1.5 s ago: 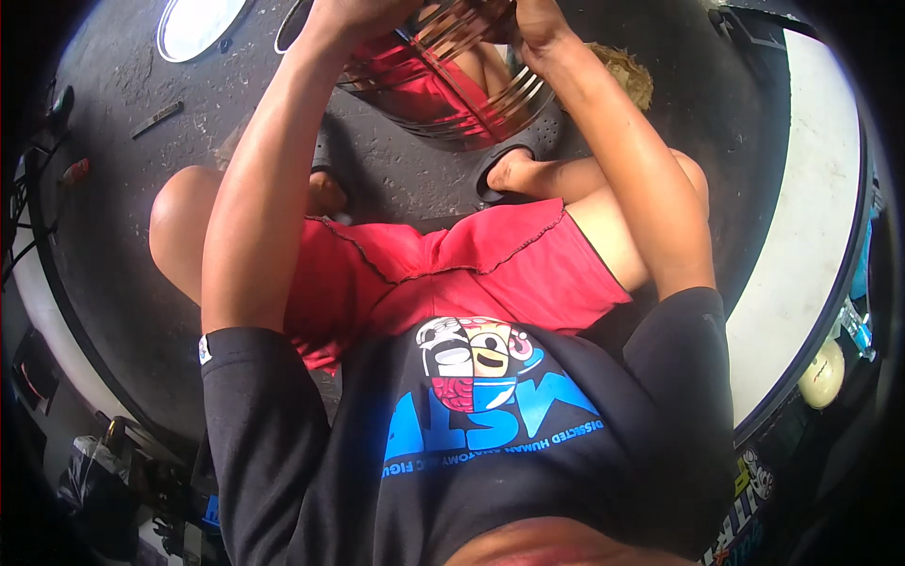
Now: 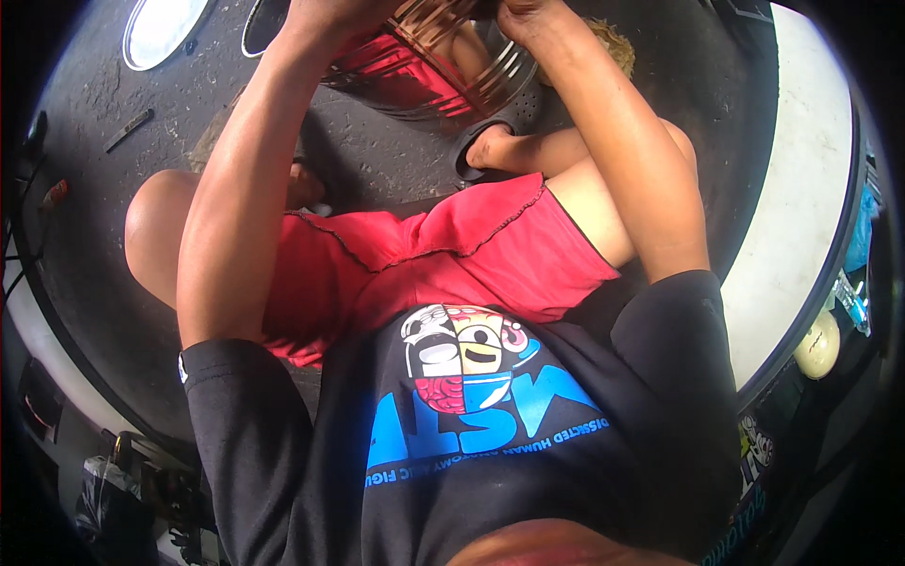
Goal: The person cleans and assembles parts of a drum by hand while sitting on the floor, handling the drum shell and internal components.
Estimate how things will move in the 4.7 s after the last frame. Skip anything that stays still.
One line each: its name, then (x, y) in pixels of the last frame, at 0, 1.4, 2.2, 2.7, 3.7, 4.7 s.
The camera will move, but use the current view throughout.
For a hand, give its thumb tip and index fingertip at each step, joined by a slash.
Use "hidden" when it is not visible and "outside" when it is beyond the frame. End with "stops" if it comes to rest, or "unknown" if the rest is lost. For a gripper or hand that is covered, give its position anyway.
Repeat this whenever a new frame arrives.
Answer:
shiny ribbed metal drum shell: (410, 45) (414, 57) (422, 56) (409, 15) (405, 18) (401, 14)

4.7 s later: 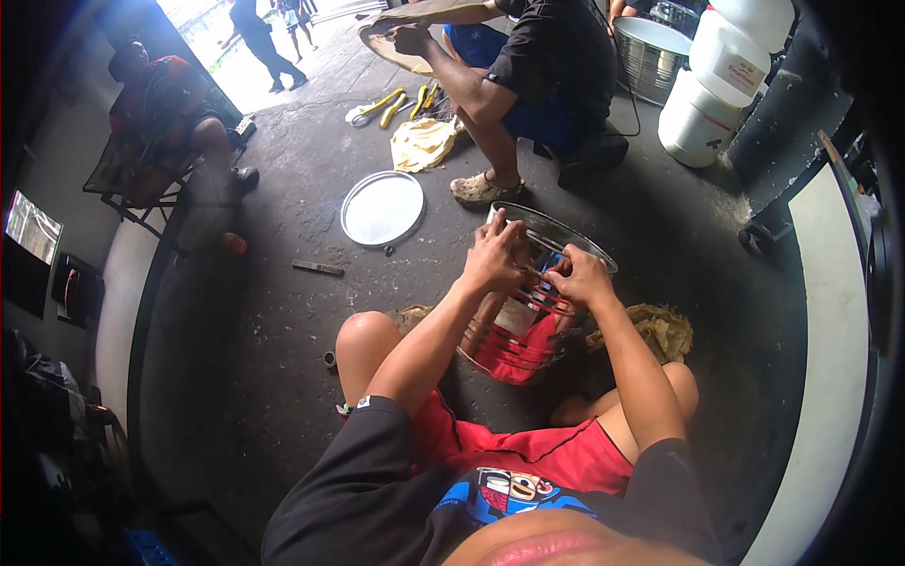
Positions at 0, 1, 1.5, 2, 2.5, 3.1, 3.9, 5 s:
shiny ribbed metal drum shell: (530, 297) (527, 302) (526, 299) (522, 305) (524, 304) (518, 296) (522, 299) (516, 277)
left hand: (527, 276)/(519, 224) (541, 274)/(522, 242) (536, 263)/(522, 230) (533, 287)/(515, 258) (530, 279)/(521, 239) (529, 275)/(528, 239) (550, 274)/(529, 268) (520, 246)/(520, 238)
right hand: (548, 276)/(564, 266) (561, 276)/(573, 239) (543, 288)/(559, 257) (559, 279)/(571, 241) (563, 272)/(576, 243) (544, 295)/(556, 266) (568, 250)/(572, 250) (509, 308)/(535, 256)

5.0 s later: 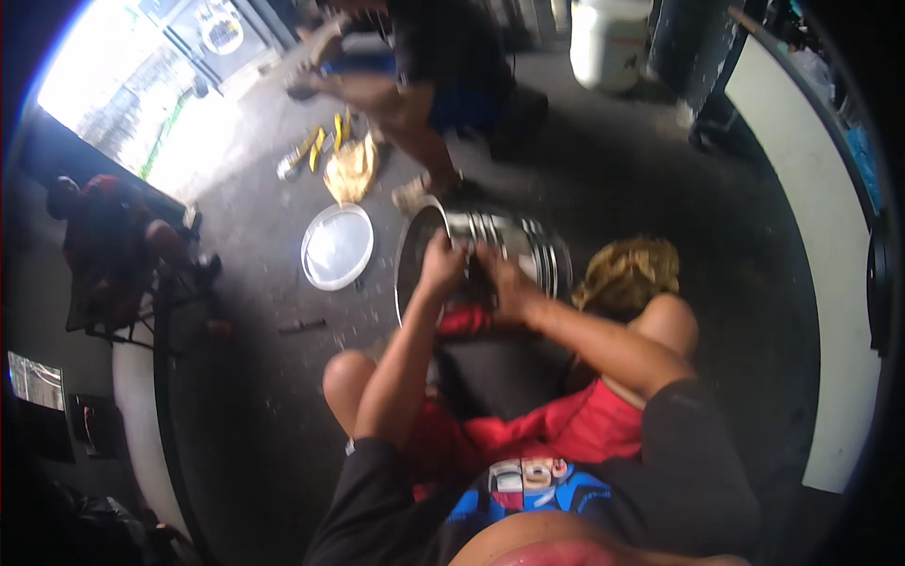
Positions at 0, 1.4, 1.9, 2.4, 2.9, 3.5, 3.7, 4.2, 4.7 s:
shiny ribbed metal drum shell: (478, 272) (487, 281) (485, 278) (485, 278) (487, 278) (483, 278) (483, 279) (488, 273) (487, 288)
left hand: (471, 242)/(469, 234) (484, 268)/(484, 259) (492, 268)/(490, 259) (495, 270)/(495, 263) (491, 268)/(494, 264) (493, 270)/(493, 261) (486, 270)/(485, 260) (456, 240)/(426, 239) (439, 254)/(427, 256)
right hand: (481, 303)/(488, 246) (502, 264)/(498, 245) (503, 259)/(502, 249) (505, 253)/(505, 251) (499, 257)/(499, 255) (502, 253)/(500, 249) (503, 256)/(498, 244) (580, 173)/(580, 147) (644, 350)/(651, 347)

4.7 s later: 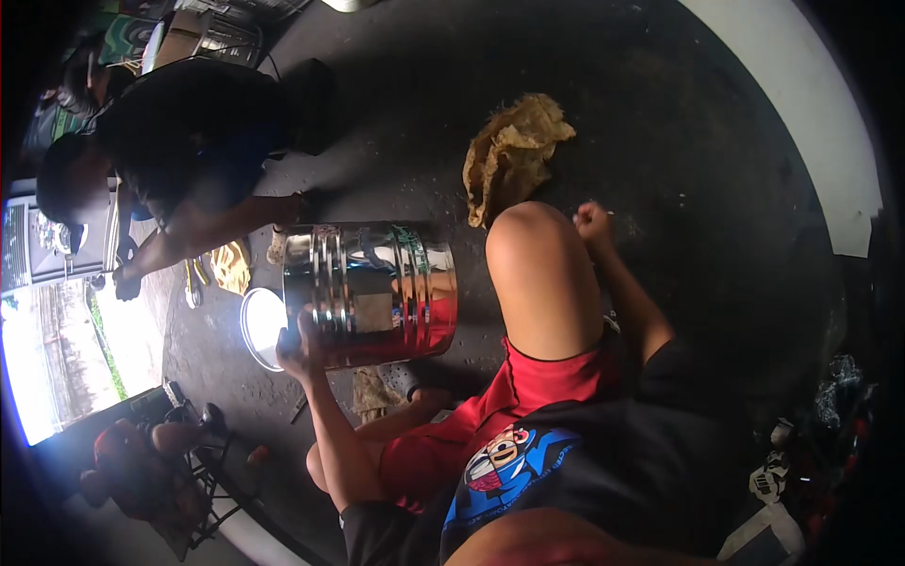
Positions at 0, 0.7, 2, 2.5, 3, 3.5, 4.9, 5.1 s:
left hand: (303, 311)/(300, 316) (338, 311)/(322, 324) (357, 280)/(297, 257) (352, 286)/(296, 258) (347, 286)/(305, 277) (341, 268)/(313, 259) (341, 273)/(312, 268) (360, 274)/(311, 261)
right hand: (574, 211)/(580, 204) (466, 194)/(461, 179) (357, 274)/(346, 249) (357, 261)/(337, 243) (354, 253)/(330, 247) (355, 256)/(345, 243) (353, 251)/(339, 239) (345, 254)/(341, 240)

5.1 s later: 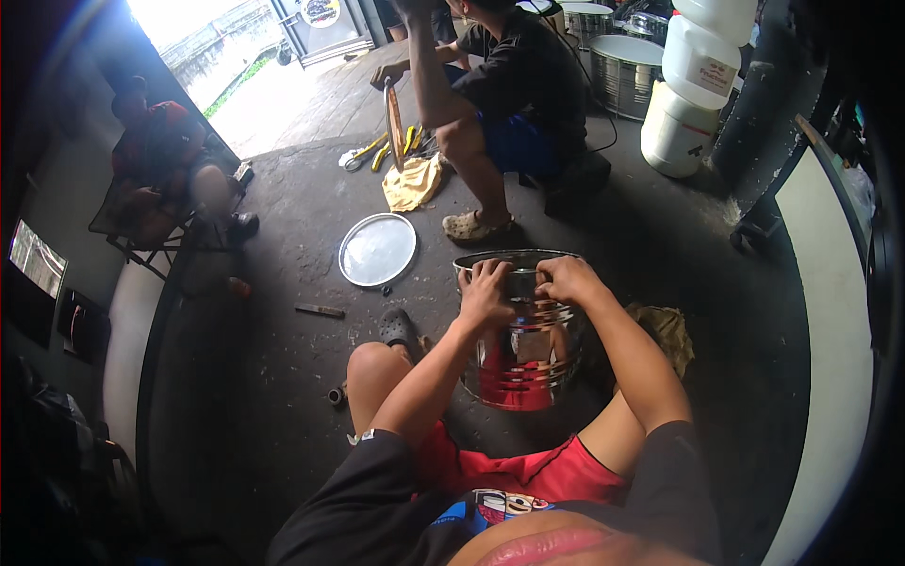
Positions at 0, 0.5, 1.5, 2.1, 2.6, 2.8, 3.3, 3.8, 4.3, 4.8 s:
shiny ribbed metal drum shell: (519, 333) (521, 327) (520, 327) (518, 329) (523, 332) (519, 333) (522, 332) (527, 330) (515, 326) (510, 316)
left hand: (527, 310)/(510, 265) (530, 306)/(498, 249) (511, 300)/(510, 254) (517, 288)/(505, 263) (522, 298)/(512, 266) (524, 298)/(514, 266) (527, 306)/(510, 281) (510, 277)/(508, 270) (509, 263)/(507, 259) (486, 246)/(490, 244)
right hand: (539, 290)/(546, 280) (524, 287)/(537, 279) (531, 287)/(544, 278) (540, 298)/(545, 280) (540, 297)/(548, 284) (536, 298)/(547, 289) (544, 294)/(553, 274) (552, 294)/(558, 270) (527, 282)/(543, 272) (507, 292)/(527, 286)

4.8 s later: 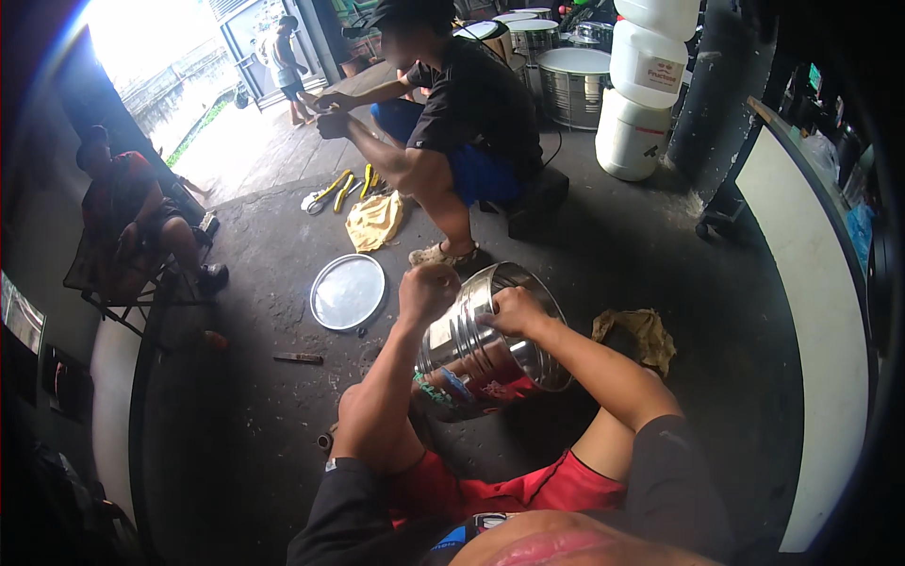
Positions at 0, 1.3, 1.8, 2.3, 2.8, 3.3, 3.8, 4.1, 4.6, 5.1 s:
shiny ribbed metal drum shell: (484, 344) (491, 354) (481, 346) (477, 348) (483, 360) (484, 354) (479, 358) (477, 360) (493, 329) (488, 371)
left hand: (452, 280)/(455, 277) (451, 282)/(446, 280) (434, 274)/(430, 276) (431, 276)/(427, 275) (439, 279)/(433, 278) (475, 341)/(464, 315) (490, 326)/(478, 306) (472, 339)/(474, 314) (478, 335)/(471, 313) (486, 319)/(472, 308)
right hand: (477, 321)/(497, 313) (505, 330)/(515, 309) (473, 321)/(494, 308) (469, 329)/(481, 317) (479, 332)/(491, 324) (491, 325)/(494, 289) (492, 313)/(490, 300) (507, 329)/(501, 319) (510, 322)/(502, 312) (501, 312)/(506, 301)

